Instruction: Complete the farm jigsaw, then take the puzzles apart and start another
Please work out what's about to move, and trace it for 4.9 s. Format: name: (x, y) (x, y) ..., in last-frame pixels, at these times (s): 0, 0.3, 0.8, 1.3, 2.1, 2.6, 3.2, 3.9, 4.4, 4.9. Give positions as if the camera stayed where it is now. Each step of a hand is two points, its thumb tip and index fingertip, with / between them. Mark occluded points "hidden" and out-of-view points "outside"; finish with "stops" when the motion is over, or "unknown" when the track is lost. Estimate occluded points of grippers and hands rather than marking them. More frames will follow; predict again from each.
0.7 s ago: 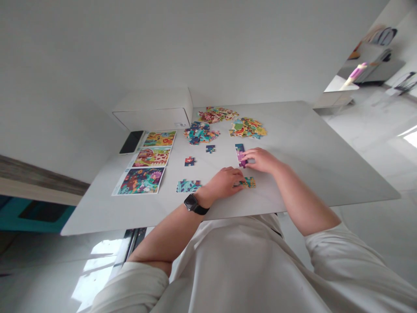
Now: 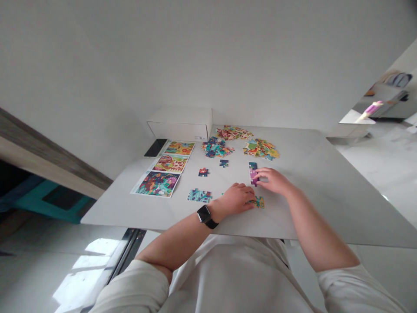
left hand: (254, 207)/(255, 202) (240, 179)/(241, 180) (218, 163)/(216, 171) (218, 164)/(218, 170) (219, 166)/(220, 168) (215, 154)/(219, 146) (217, 151)/(220, 142) (216, 155)/(221, 146) (206, 147)/(209, 143) (209, 143)/(211, 140)
right hand: (257, 182)/(253, 179) (255, 172)/(252, 169) (235, 152)/(233, 148) unknown

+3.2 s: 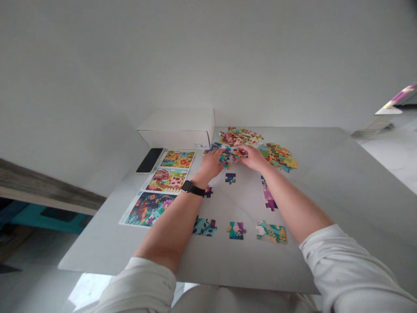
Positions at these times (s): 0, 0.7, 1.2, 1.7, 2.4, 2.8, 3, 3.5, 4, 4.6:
navy and green edge puzzle piece: hidden hidden hidden hidden (230, 155) (232, 150) (231, 150) (234, 154) (256, 173) (277, 201)
left hand: (223, 162)/(226, 150) (222, 165)/(227, 155) (209, 156)/(212, 152) (212, 152)/(214, 148) (228, 147)/(230, 156) (231, 153)/(226, 154) (231, 153)/(225, 153) (234, 158)/(233, 151) (249, 176)/(248, 174) (269, 217)/(268, 208)
right hand: (239, 159)/(235, 148) (244, 152)/(243, 142) (234, 163)/(233, 158) (233, 168)/(232, 161) (237, 157)/(233, 155) (239, 148)/(236, 145) (234, 151)/(235, 151) (233, 157)/(233, 153) (256, 177)/(261, 172) (283, 203)/(281, 196)

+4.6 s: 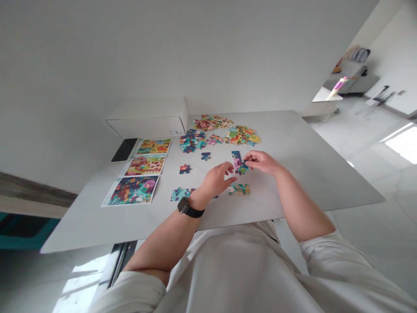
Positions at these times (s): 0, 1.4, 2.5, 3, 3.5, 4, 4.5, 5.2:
navy and green edge puzzle piece: (242, 168) (243, 179) (243, 179) (242, 176) (242, 180) stops
left hand: (236, 179)/(234, 172) (237, 193)/(239, 187) (236, 193)/(243, 185) (237, 193)/(243, 185) (223, 170)/(228, 168) (178, 137)/(182, 136) (180, 145)/(178, 141) (183, 153)/(181, 143)
right hand: (244, 165)/(244, 162) (244, 176)/(243, 174) (244, 176)/(242, 175) (242, 171)/(237, 170) (241, 170)/(237, 170) (237, 157)/(233, 156) (213, 144)/(217, 148) (193, 154)/(194, 149)

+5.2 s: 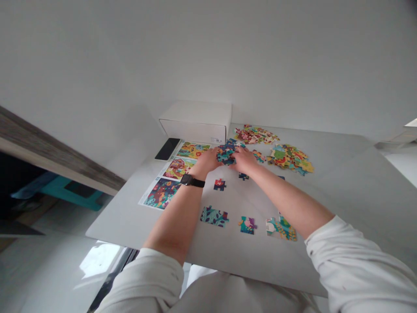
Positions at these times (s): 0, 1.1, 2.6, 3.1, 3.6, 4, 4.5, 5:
teal-blue puzzle piece: (227, 156) (243, 155) (273, 178) (265, 185) (259, 191) (259, 189) (258, 188) (263, 185)
left hand: (220, 163)/(220, 151) (242, 160)/(239, 156) (230, 162)/(227, 172) (246, 177)/(242, 176) (255, 192)/(252, 188) (255, 192)/(250, 189) (254, 191)/(250, 188) (240, 177)/(238, 183)
right hand: (230, 166)/(232, 160) (246, 164)/(245, 154) (274, 183)/(277, 184) (269, 187)/(269, 187) (265, 189)/(260, 186) (267, 186)/(263, 182) (263, 197)/(260, 181) (268, 192)/(262, 182)

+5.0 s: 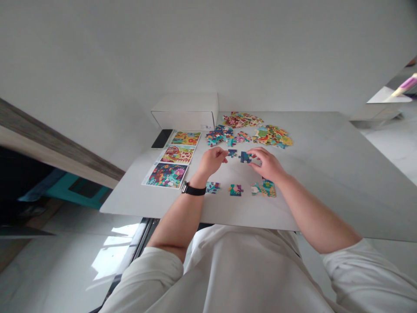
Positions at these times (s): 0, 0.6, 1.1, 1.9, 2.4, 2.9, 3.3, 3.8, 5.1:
teal-blue puzzle piece: (246, 157) (250, 152) (229, 147) (222, 149) (223, 152) (223, 152) (223, 152) (223, 151) (246, 150)
left hand: (226, 153)/(225, 159) (203, 147)/(206, 144) (214, 157)/(214, 151) (222, 166)/(221, 158) (225, 168)/(224, 156) (225, 168)/(223, 156) (225, 168)/(223, 157) (224, 167)/(222, 156) (232, 165)/(236, 157)
right hand: (251, 163)/(245, 155) (254, 157)/(250, 154) (233, 152)/(229, 145) (225, 153)/(221, 144) (229, 155)/(225, 146) (234, 158)/(230, 150) (232, 157)/(229, 149) (224, 155)/(221, 150) (250, 154)/(245, 146)

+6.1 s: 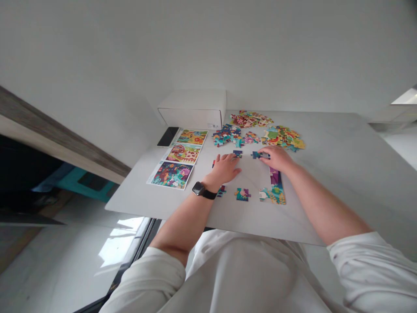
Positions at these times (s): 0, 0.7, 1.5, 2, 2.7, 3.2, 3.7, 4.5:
blue and orange puzzle piece: hidden hidden hidden hidden hidden (211, 129) (235, 127) (247, 154)
left hand: (239, 169)/(240, 160) (239, 170)/(240, 160) (228, 152)/(228, 152) (200, 129)/(201, 138) (212, 133)/(212, 129) (211, 132)/(212, 129) (230, 125)/(231, 122) (242, 151)/(239, 149)
right hand: (260, 158)/(256, 154) (259, 159)/(256, 155) (257, 157)/(256, 156) (268, 146)/(270, 153) (259, 144)/(257, 144) (240, 142)/(237, 143) (254, 139)/(250, 132) (251, 158)/(246, 148)

